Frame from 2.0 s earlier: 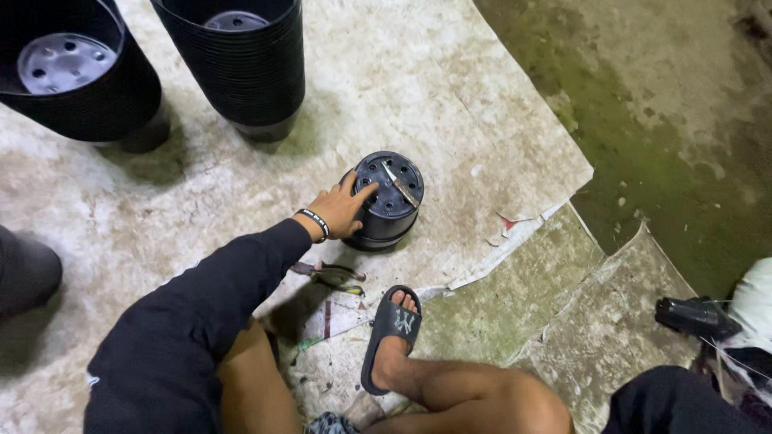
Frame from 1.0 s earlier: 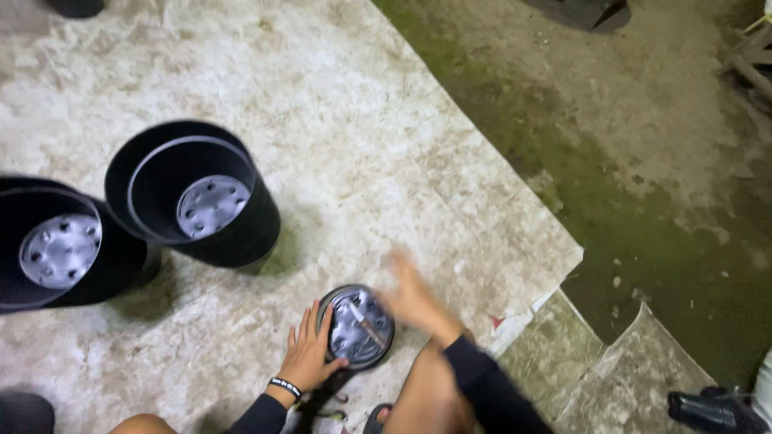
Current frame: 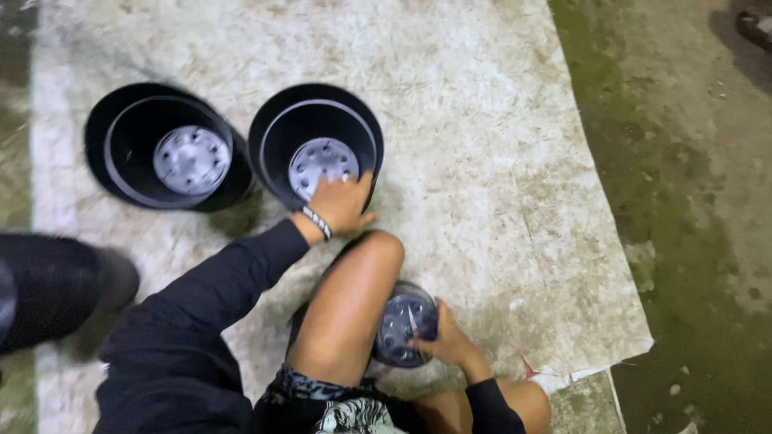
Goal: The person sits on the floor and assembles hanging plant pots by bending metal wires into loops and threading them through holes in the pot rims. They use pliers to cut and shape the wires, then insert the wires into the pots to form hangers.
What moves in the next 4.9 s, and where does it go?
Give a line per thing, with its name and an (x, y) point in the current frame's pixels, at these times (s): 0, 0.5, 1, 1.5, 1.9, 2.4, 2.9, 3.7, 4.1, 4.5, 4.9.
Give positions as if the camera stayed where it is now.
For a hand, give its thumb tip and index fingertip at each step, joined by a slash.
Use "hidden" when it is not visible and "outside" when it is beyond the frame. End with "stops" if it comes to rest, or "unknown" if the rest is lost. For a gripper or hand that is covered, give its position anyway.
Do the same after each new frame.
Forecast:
short stack of upside-down black pots: (404, 324) (416, 332) (417, 330) (450, 353) outside outside outside hidden hidden hidden hidden
small knife with brown handle: (414, 325) (421, 335) (428, 344) (453, 365) outside outside hidden hidden hidden hidden hidden
left hand: (370, 219)/(364, 176) (403, 305)/(417, 278) (397, 328)/(374, 302) (411, 324)/(398, 299) (560, 404)/(546, 370) outside outside (468, 269)/(467, 235) (514, 240)/(495, 227) (475, 279)/(455, 275) (455, 292)/(439, 291)
right hand: (409, 345)/(436, 298) (440, 355)/(457, 337) (453, 311)/(427, 311) (478, 335)/(463, 330) outside/(588, 429) outside outside (649, 337)/(665, 330) (644, 180)/(631, 183) outside outside

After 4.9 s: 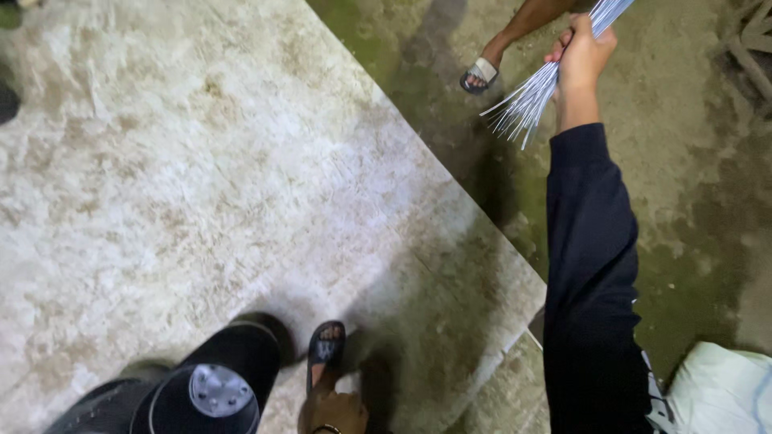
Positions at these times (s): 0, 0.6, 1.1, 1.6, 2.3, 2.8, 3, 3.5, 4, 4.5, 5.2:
bundle of silver wire hangers: (567, 58) (394, 230) outside outside outside outside outside outside outside outside outside
left hand: (366, 402)/(355, 403) outside outside outside outside outside outside outside outside outside outside
right hand: (579, 4)/(576, 11) (374, 305)/(381, 304) outside outside outside outside outside outside outside outside outside

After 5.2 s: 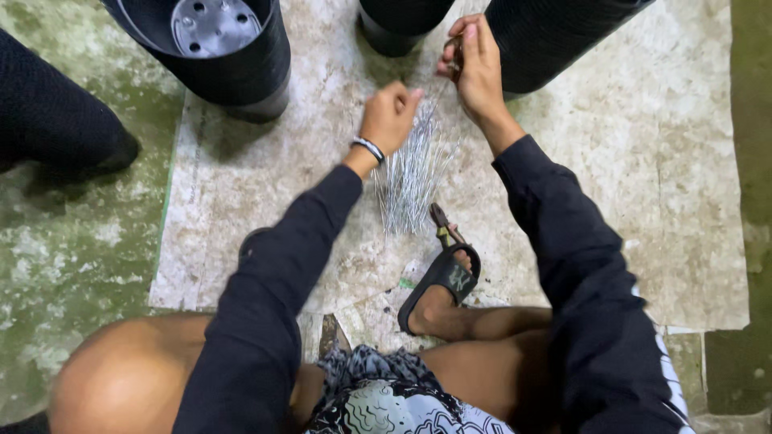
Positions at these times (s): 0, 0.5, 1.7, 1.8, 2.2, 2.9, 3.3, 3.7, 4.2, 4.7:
single hooked wire hanger: (437, 75) (398, 53) (407, 64) (406, 57) (409, 57) outside (378, 17) (360, 84) (324, 60) (366, 94)
left hand: (422, 89)/(408, 103) (414, 66)/(423, 68) (409, 44)/(413, 54) (402, 27)/(406, 37) outside outside outside outside outside (332, 3)/(332, 5)
right hand: (468, 13)/(450, 23) (463, 156)/(462, 132) (457, 139)/(469, 146) (463, 143)/(469, 145) (472, 163)/(479, 162) (479, 130)/(483, 153) (448, 161)/(443, 176) (421, 197)/(404, 197) (415, 196)/(405, 175) (445, 147)/(440, 118)

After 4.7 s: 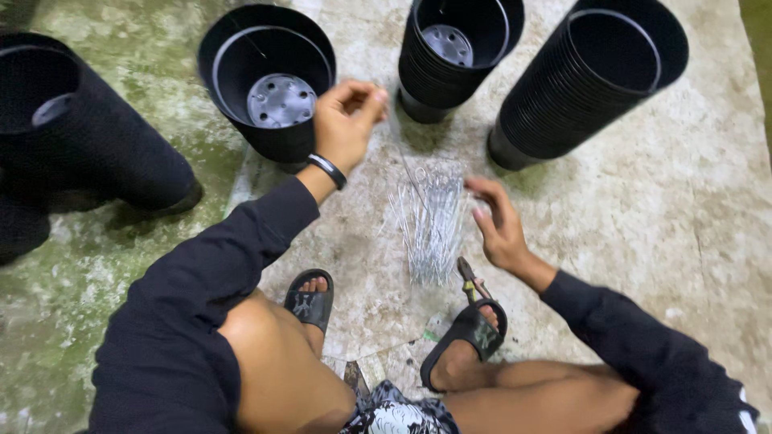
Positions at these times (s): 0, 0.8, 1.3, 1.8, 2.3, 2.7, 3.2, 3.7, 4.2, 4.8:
single hooked wire hanger: (405, 163) (461, 203) (463, 204) (466, 208) (468, 212) (478, 215) (455, 215) (479, 227) (456, 219) (460, 222)
left hand: (382, 93)/(382, 94) (456, 163)/(452, 164) (455, 165)/(453, 165) (457, 165)/(455, 164) (453, 182)/(457, 173) (458, 189)/(472, 179) (426, 177)/(431, 170) (428, 210)/(433, 198) (456, 221)/(456, 222) (454, 227)/(450, 227)
right hand: (474, 210)/(470, 184) (459, 176)/(453, 180) (459, 177)/(454, 182) (462, 175)/(454, 185) (456, 180)/(449, 189) (464, 171)/(455, 178) (460, 212)/(454, 219) (510, 220)/(496, 216) (498, 203)/(513, 178) (475, 216)/(477, 220)

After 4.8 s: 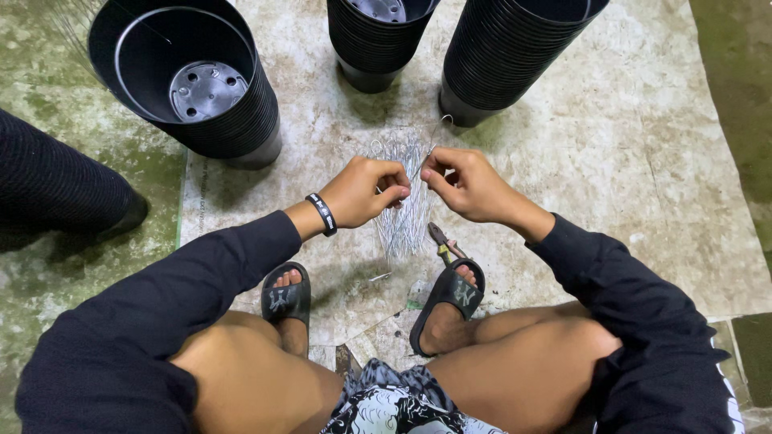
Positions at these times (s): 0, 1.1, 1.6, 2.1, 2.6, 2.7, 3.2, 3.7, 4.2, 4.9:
single hooked wire hanger: (410, 183) (412, 181) (415, 183) (416, 181) (439, 213) (440, 213) (435, 194) (430, 190) (425, 186) (424, 181)
left hand: (405, 190)/(403, 191) (400, 186)/(396, 185) (419, 180)/(414, 168) (423, 177)/(421, 176) (436, 210)/(445, 206) (434, 209)/(444, 207) (429, 186)/(432, 180) (425, 185)/(430, 179) (425, 178)/(427, 174) (421, 173)/(421, 167)
right hand: (423, 175)/(427, 178) (419, 179)/(422, 184) (418, 183)/(419, 191) (435, 166)/(429, 157) (466, 171)/(458, 180) (465, 172)/(457, 180) (447, 179)/(441, 180) (441, 162)/(437, 163) (435, 187)/(430, 167) (437, 183)/(424, 182)

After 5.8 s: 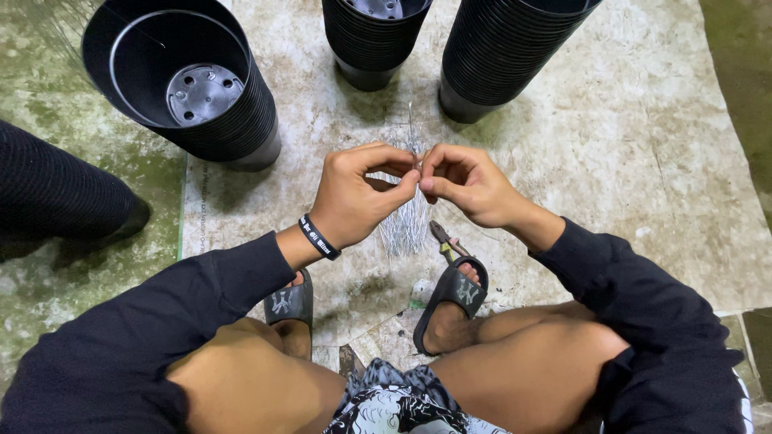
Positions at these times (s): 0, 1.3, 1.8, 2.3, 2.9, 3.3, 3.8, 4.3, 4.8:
single hooked wire hanger: (417, 178) (423, 180) (417, 180) (411, 180) (418, 176) (416, 178) (501, 125) (513, 132) (511, 135)
left hand: (415, 174)/(416, 163) (415, 189)/(416, 182) (413, 177)/(415, 171) (408, 173)/(408, 168) (413, 181)/(413, 173) (411, 185)/(410, 180) (337, 138)/(350, 166) (366, 168)/(354, 200) (364, 178)/(344, 173)
right hand: (424, 185)/(427, 183) (428, 167)/(429, 168) (424, 182)/(421, 170) (412, 188)/(416, 183) (421, 169)/(416, 166) (419, 175)/(424, 173) (525, 90)/(524, 102) (554, 84)/(551, 102) (537, 87)/(539, 102)

